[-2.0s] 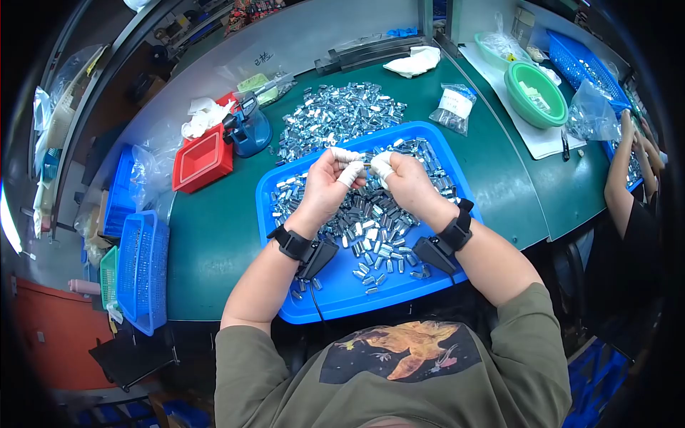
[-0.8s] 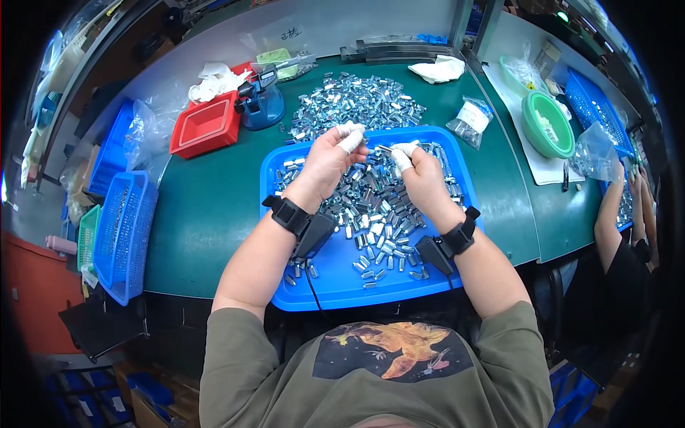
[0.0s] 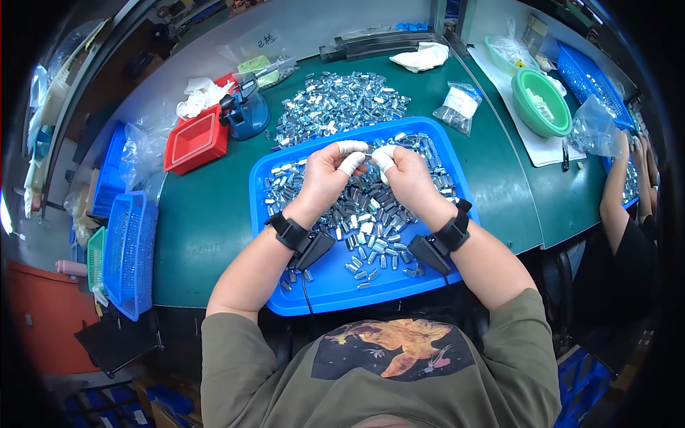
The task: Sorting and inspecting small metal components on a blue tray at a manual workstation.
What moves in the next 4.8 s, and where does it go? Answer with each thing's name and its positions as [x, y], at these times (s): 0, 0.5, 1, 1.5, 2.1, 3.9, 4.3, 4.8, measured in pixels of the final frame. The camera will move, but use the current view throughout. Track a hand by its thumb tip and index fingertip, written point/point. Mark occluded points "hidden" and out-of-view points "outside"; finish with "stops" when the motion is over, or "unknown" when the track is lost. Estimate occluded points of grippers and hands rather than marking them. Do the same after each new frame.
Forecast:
thin metal pin tool: [369, 155] [368, 143] [358, 152] [380, 127] [381, 136] [387, 130] [376, 140] [379, 139]
small silver metal component: hidden hidden hidden hidden hidden hidden [351, 134] [373, 143]
left hand: [361, 154]/[366, 146] [323, 118]/[310, 100] [328, 115]/[318, 104] [354, 145]/[348, 135] [351, 129]/[348, 130] [369, 173]/[364, 166] [349, 126]/[355, 127] [369, 132]/[375, 131]
right hand: [377, 157]/[374, 159] [379, 148]/[377, 146] [367, 155]/[368, 150] [389, 136]/[386, 137] [388, 141]/[385, 137] [395, 137]/[392, 134] [386, 144]/[385, 142] [389, 144]/[387, 142]

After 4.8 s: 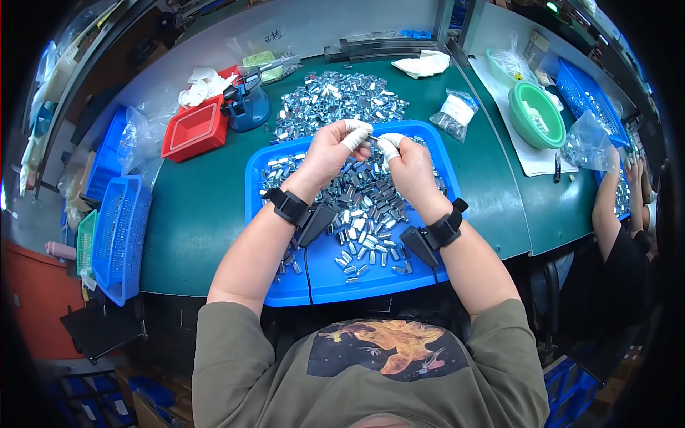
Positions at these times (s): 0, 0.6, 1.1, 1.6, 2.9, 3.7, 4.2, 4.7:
thin metal pin tool: [375, 139] [376, 144] [371, 141] [373, 136] [379, 148] [394, 127] [376, 135] [383, 141]
small silver metal component: hidden hidden hidden hidden hidden hidden [368, 131] [379, 148]
left hand: [365, 131]/[372, 130] [368, 140]/[373, 134] [367, 132]/[371, 135] [363, 128]/[372, 129] [373, 128]/[372, 149] [376, 149]/[373, 137] [362, 122]/[369, 120] [376, 136]/[378, 135]
right hand: [384, 144]/[382, 142] [381, 150]/[377, 154] [375, 147]/[371, 148] [384, 141]/[377, 140] [382, 151]/[374, 156] [400, 130]/[391, 133] [386, 140]/[383, 137] [390, 141]/[383, 146]

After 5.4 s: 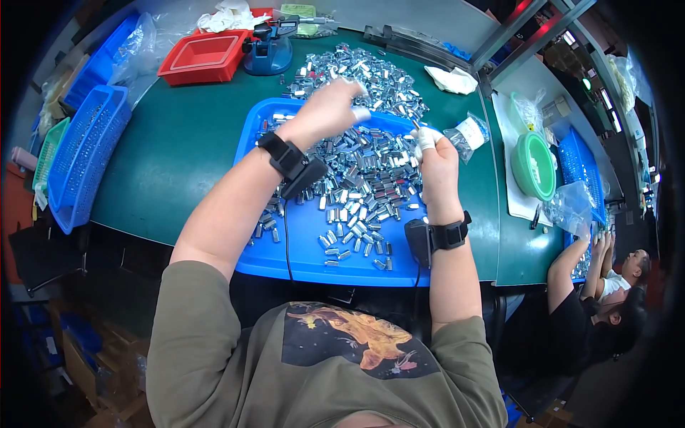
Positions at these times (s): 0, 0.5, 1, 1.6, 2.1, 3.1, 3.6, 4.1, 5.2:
thin metal pin tool: [415, 124] [400, 127] [397, 126] [395, 128] [411, 121] [386, 132] [389, 135] [417, 119] [397, 128]
small silver metal component: hidden [383, 108] [391, 120] [391, 129] hidden hidden hidden hidden hidden
left hand: [364, 111]/[363, 92] [386, 115]/[386, 116] [388, 117]/[393, 121] [392, 123]/[399, 120] [355, 89]/[355, 80] [377, 132]/[385, 122] [386, 136]/[388, 127] [366, 76]/[366, 76] [394, 120]/[394, 120]
right hand: [422, 130]/[412, 131] [406, 135]/[397, 132] [403, 136]/[400, 134] [397, 137]/[388, 135] [418, 132]/[411, 129] [395, 138]/[394, 133] [392, 142]/[385, 142] [420, 129]/[412, 126] [404, 135]/[403, 131]

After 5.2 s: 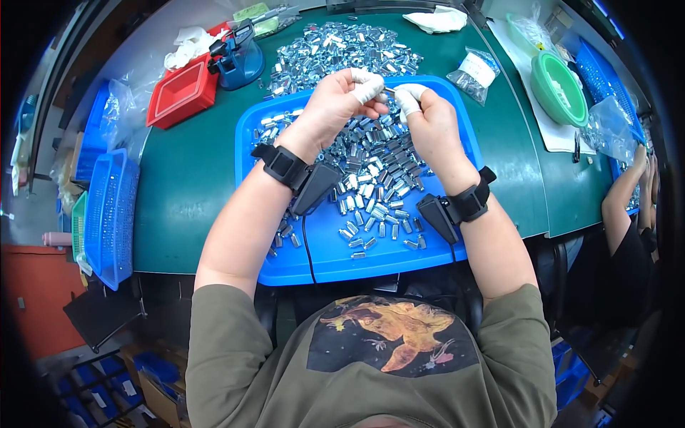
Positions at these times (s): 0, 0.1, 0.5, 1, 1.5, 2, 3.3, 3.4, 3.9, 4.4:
small silver metal component: hidden hidden hidden hidden [367, 87] [383, 103] hidden hidden hidden hidden
small silver metal component: hidden hidden hidden hidden hidden hidden [373, 77] [378, 85] [385, 102] hidden
left hand: [380, 83]/[382, 82] [380, 86]/[381, 83] [384, 91]/[385, 84] [368, 103]/[358, 91] [360, 86]/[371, 79] [377, 99]/[386, 92] [365, 74]/[372, 69] [370, 77]/[377, 72] [380, 92]/[383, 87] [325, 64]/[319, 51]
right hand: [400, 95]/[398, 91] [398, 99]/[394, 96] [392, 101]/[383, 103] [407, 88]/[408, 88] [396, 94]/[393, 92] [395, 104]/[390, 105] [399, 91]/[398, 86] [398, 91]/[395, 87] [394, 100]/[387, 103] [407, 88]/[402, 87]

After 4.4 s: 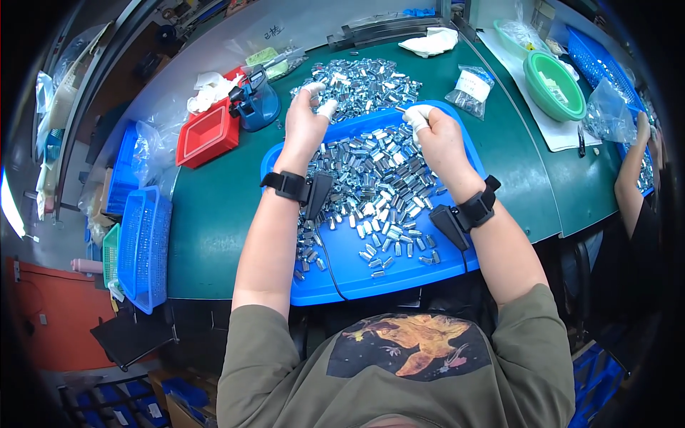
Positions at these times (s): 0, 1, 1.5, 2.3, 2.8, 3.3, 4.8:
thin metal pin tool: [400, 109] [393, 124] [413, 102] [393, 112] [393, 125] [409, 102] [397, 127]
small silver metal component: hidden hidden hidden [377, 114] [390, 129] hidden hidden
left hand: [335, 102]/[328, 90] [385, 122]/[387, 116] [343, 90]/[341, 82] [368, 110]/[372, 104] [384, 122]/[385, 118] [334, 92]/[335, 89] [393, 130]/[393, 120]
right hand: [410, 116]/[406, 115] [403, 129]/[400, 129] [422, 111]/[412, 110] [405, 116]/[404, 115] [402, 129]/[397, 133] [417, 108]/[411, 109] [404, 129]/[400, 132]

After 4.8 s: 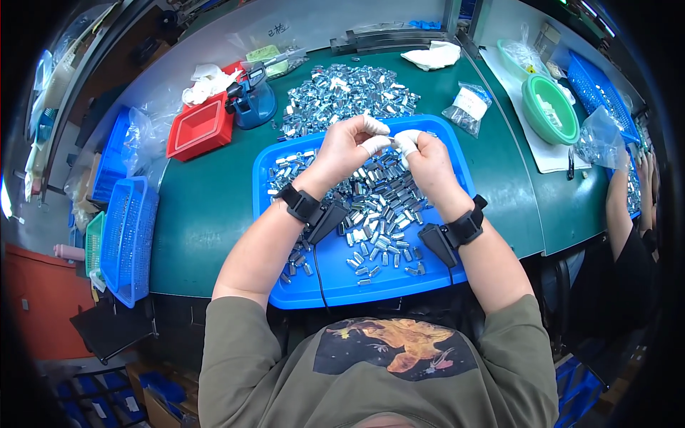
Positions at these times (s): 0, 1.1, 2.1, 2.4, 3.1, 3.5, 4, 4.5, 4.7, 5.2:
thin metal pin tool: [392, 138] [390, 128] [390, 126] [401, 119] [393, 131] [392, 138] [396, 135] [393, 132] [392, 137] [398, 122]
small silver metal component: hidden hidden hidden hidden [385, 131] [387, 140] [395, 141] [387, 133] [388, 139] hidden
left hand: [387, 141]/[388, 131] [378, 121]/[383, 120] [335, 95]/[335, 85] [384, 149]/[392, 138] [386, 137]/[393, 126] [384, 139]/[390, 131] [387, 136]/[394, 129] [383, 133]/[390, 128] [385, 137]/[390, 131] [354, 106]/[356, 105]
right hand: [398, 140]/[393, 143] [403, 132]/[401, 129] [404, 131]/[400, 131] [410, 127]/[408, 124] [403, 135]/[401, 130] [402, 144]/[396, 145] [401, 139]/[395, 141] [401, 138]/[396, 137] [398, 142]/[393, 142] [410, 126]/[406, 126]

